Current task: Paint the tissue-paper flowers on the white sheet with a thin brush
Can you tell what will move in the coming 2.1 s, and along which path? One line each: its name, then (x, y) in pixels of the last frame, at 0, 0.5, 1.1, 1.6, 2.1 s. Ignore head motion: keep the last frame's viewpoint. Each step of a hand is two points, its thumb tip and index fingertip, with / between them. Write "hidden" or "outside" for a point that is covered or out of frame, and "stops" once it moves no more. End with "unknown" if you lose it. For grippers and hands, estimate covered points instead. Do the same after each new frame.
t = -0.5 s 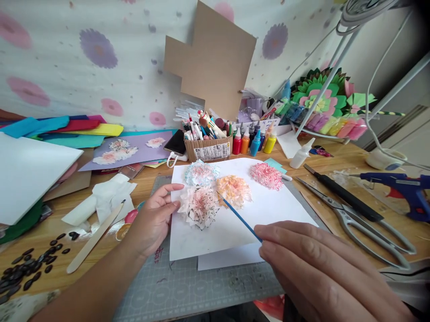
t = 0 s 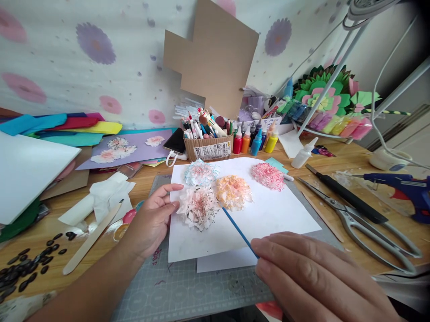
thin blue paintbrush: (251, 248) (247, 248) (254, 247) (259, 233) (263, 218)
left hand: (187, 200)/(182, 187) (187, 200)/(183, 188) (187, 201)/(183, 188) (174, 194)/(173, 183) (140, 212)/(148, 205)
right hand: (285, 284)/(260, 271) (279, 283)/(254, 269) (273, 278)/(257, 271) unknown

